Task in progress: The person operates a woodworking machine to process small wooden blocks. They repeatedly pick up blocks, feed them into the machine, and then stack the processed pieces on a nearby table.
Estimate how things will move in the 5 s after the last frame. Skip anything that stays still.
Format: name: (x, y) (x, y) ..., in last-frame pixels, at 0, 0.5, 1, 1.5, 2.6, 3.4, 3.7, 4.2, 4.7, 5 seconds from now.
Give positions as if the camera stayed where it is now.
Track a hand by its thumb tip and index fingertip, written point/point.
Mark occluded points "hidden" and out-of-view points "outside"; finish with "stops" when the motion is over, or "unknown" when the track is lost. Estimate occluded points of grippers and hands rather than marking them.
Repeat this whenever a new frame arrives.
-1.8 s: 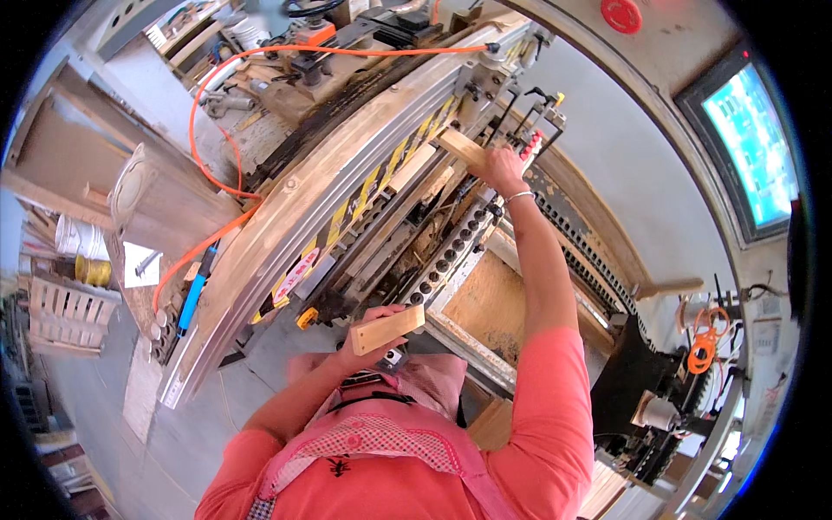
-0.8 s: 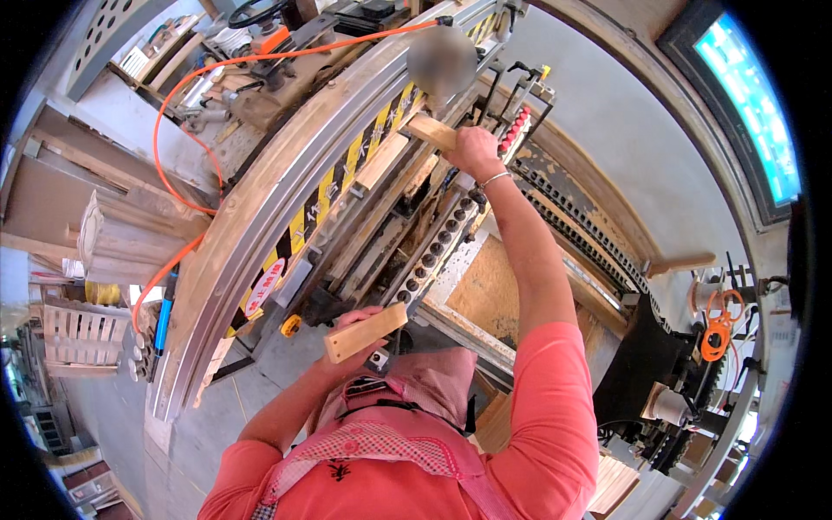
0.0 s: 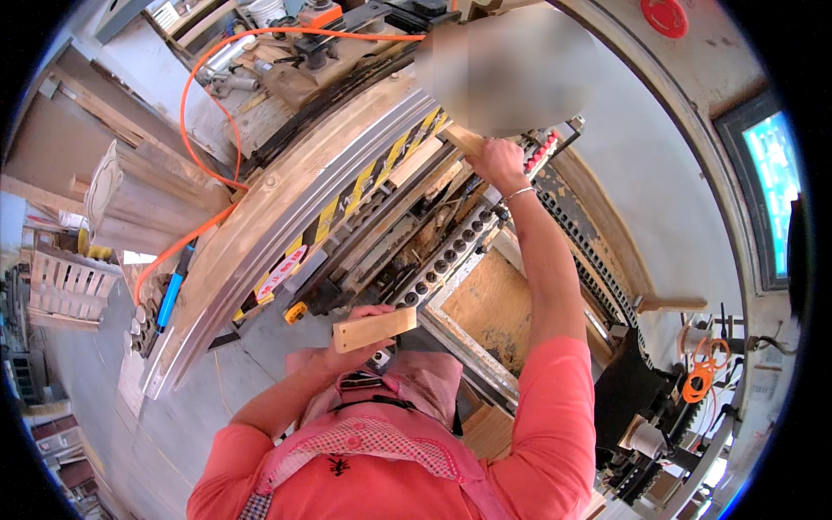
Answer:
small wooden block: (374, 329) (357, 339) (298, 361) (188, 349) (199, 312) (195, 314) (192, 317) hidden hidden hidden
small wooden block: (469, 143) (463, 144) (464, 147) (473, 170) (473, 170) (473, 170) (473, 170) (477, 155) (472, 145) (465, 150)
left hand: (392, 342)/(382, 313) (369, 353)/(366, 323) (304, 371)/(300, 354) (181, 354)/(179, 349) (197, 328)/(193, 322) (209, 338)/(204, 334) (214, 349)/(209, 338) (334, 348)/(334, 335) (381, 335)/(379, 305) (372, 336)/(370, 308)
right hand: (468, 160)/(489, 153) (470, 156)/(493, 149) (477, 149)/(499, 144) (506, 202)/(522, 188) (501, 341)/(510, 335) (517, 369)/(526, 363) (529, 341)/(540, 341) (503, 179)/(515, 163) (483, 170)/(496, 160) (480, 175)/(492, 165)

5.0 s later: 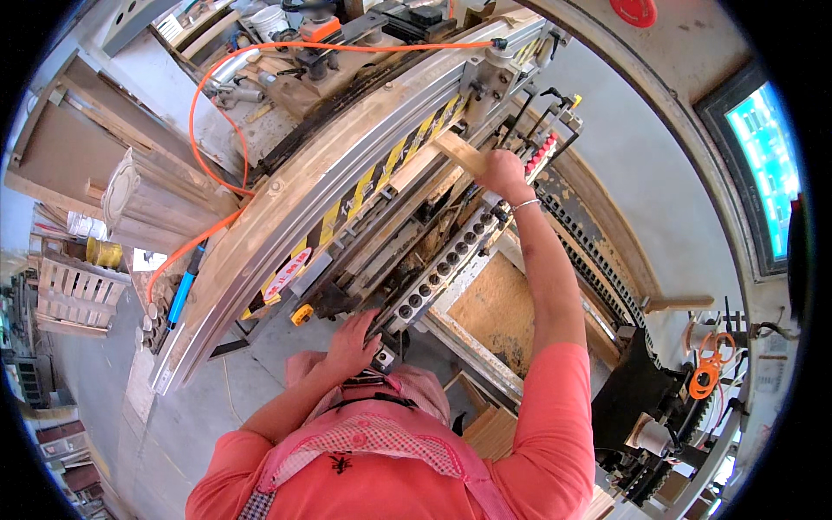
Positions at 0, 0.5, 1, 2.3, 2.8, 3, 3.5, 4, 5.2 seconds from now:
small wooden block: (464, 155) (463, 154) (463, 154) (460, 151) (465, 152) (477, 165) stops
left hand: (377, 337)/(375, 310) (377, 338)/(375, 312) (374, 337)/(376, 315) (379, 336)/(377, 317) (375, 331)/(377, 309) (383, 328)/(387, 302) (383, 313)/(387, 289) stops
right hand: (480, 179)/(491, 168) (478, 178)/(490, 169) (476, 177)/(489, 168) (469, 174)/(481, 165) (471, 165)/(484, 150) (465, 247)/(484, 235) (426, 475)/(431, 478) (421, 503)/(435, 508) (427, 500)/(437, 508)

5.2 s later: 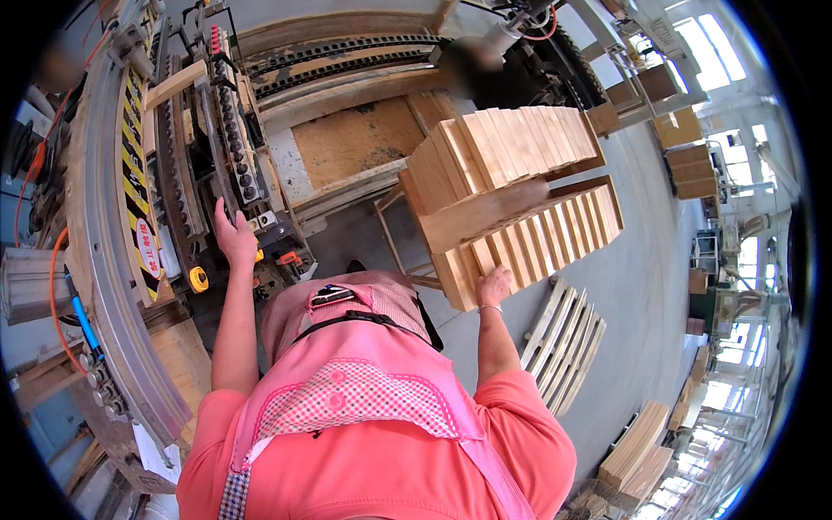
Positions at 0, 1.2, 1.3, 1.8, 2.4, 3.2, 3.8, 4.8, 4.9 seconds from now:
small wooden block: (175, 84) (167, 93) (167, 98) (175, 83) (209, 177) (220, 202) (232, 196) stops
small wooden block: (485, 261) (169, 80) (168, 87) (178, 72) (190, 120) (171, 94) stops
left hand: (237, 212)/(221, 200) (249, 226)/(231, 213) (251, 227)/(233, 215) (234, 202)/(210, 197) (228, 175)/(218, 172) (236, 203)/(229, 196) (258, 198)/(236, 191) stops
right hand: (484, 278)/(497, 271) (194, 81)/(190, 70) (191, 92)/(189, 80) (209, 74)/(205, 64) (232, 117)/(223, 108) (194, 96)/(192, 82) (189, 96)/(192, 81) stops

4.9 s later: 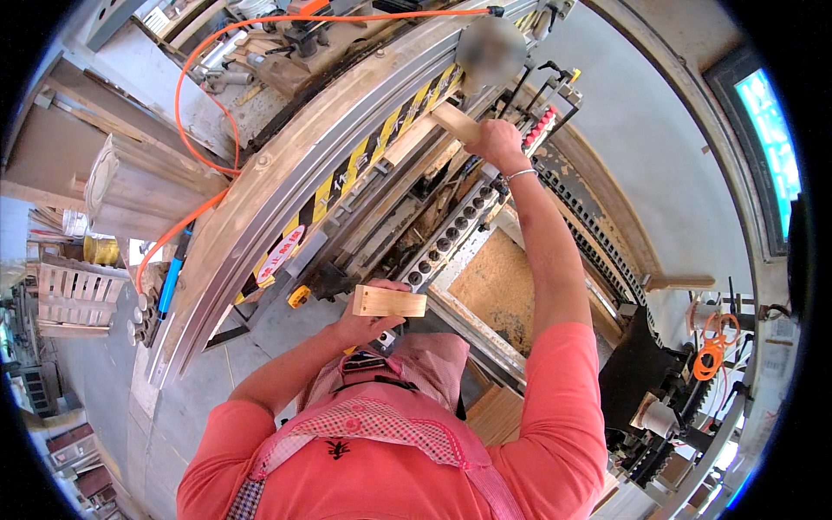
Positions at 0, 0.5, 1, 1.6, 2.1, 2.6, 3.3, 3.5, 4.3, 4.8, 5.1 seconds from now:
small wooden block: (389, 303) (389, 303) (392, 307) (392, 308) (399, 302) (287, 364) (202, 313) (204, 312) (187, 315) hidden hidden
small wooden block: (462, 127) (458, 124) (457, 124) (456, 123) (462, 123) (464, 124) hidden hidden (482, 146) (468, 133) (461, 125)
left hand: (403, 319)/(400, 291) (403, 321)/(398, 289) (404, 323)/(403, 293) (406, 327)/(404, 294) (413, 325)/(413, 291) (291, 371)/(292, 354) (190, 312)/(197, 312) (192, 311)/(198, 310) (183, 313)/(187, 309) (380, 317)/(379, 291) (385, 309)/(386, 282)
right hand: (468, 149)/(486, 138) (465, 144)/(479, 134) (465, 145)/(482, 135) (467, 144)/(482, 135) (475, 141)/(489, 133) (480, 130)/(491, 113) (490, 255)/(497, 248) (493, 276)/(499, 270) (494, 289)/(504, 280) (482, 152)/(499, 141) (468, 151)/(486, 137)

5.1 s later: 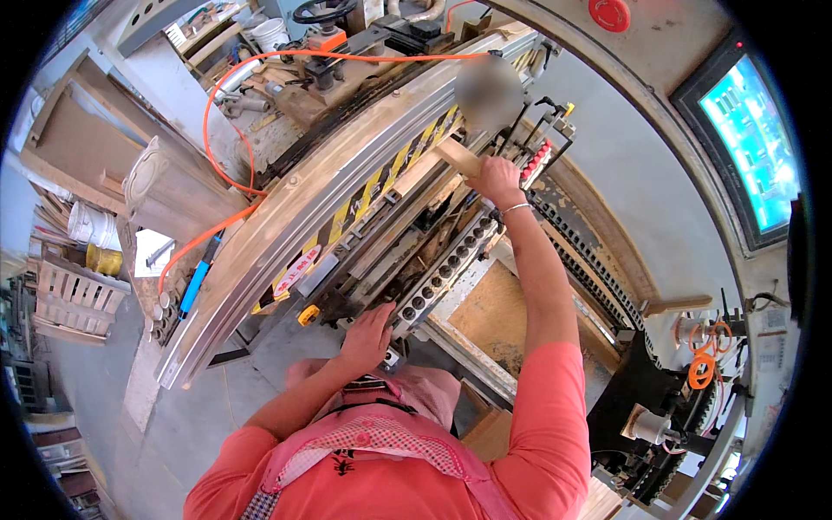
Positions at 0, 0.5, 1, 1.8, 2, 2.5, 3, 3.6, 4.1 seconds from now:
left hand: (389, 330)/(392, 304) (389, 333)/(388, 306) (389, 334)/(386, 307) (388, 336)/(385, 307) (388, 335)/(385, 306) (389, 336)/(386, 307) (387, 333)/(383, 310) (384, 334)/(387, 304) (388, 317)/(399, 286)
right hand: (468, 184)/(485, 171) (478, 176)/(492, 169) (473, 174)/(490, 167) (476, 172)/(484, 163) (477, 168)/(484, 164) (476, 170)/(484, 166) (471, 170)/(484, 164) (473, 168)/(484, 158) (447, 390)/(459, 387)

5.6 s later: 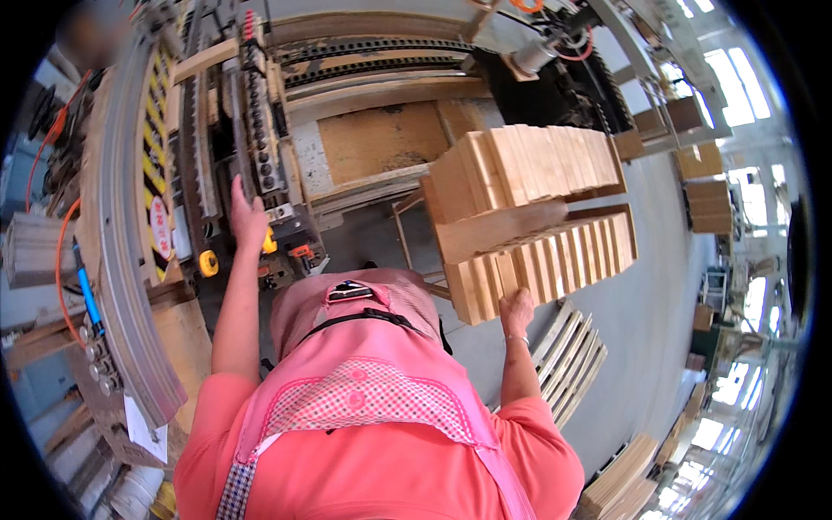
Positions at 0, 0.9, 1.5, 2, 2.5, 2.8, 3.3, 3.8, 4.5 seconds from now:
small wooden block: (204, 61) (204, 61) (194, 77) (224, 108) (249, 185) (243, 193) (249, 203) stops
small wooden block: (507, 278) (245, 67) (198, 69) (235, 97) (251, 141) (224, 67) (204, 71) stops
left hand: (255, 199)/(238, 175) (265, 210)/(239, 187) (269, 214)/(242, 194) (261, 161)/(238, 153) (280, 184)/(261, 172) (268, 190)/(252, 181) (266, 203)/(257, 194) (263, 202)/(247, 193) (261, 204)/(248, 196)
right hand: (505, 299)/(518, 294) (271, 70)/(268, 54) (219, 73)/(218, 60) (269, 97)/(257, 87) (283, 147)/(280, 130) (253, 71)/(252, 54) (226, 72)/(227, 60) (220, 73)/(226, 57) (215, 77)/(222, 59)

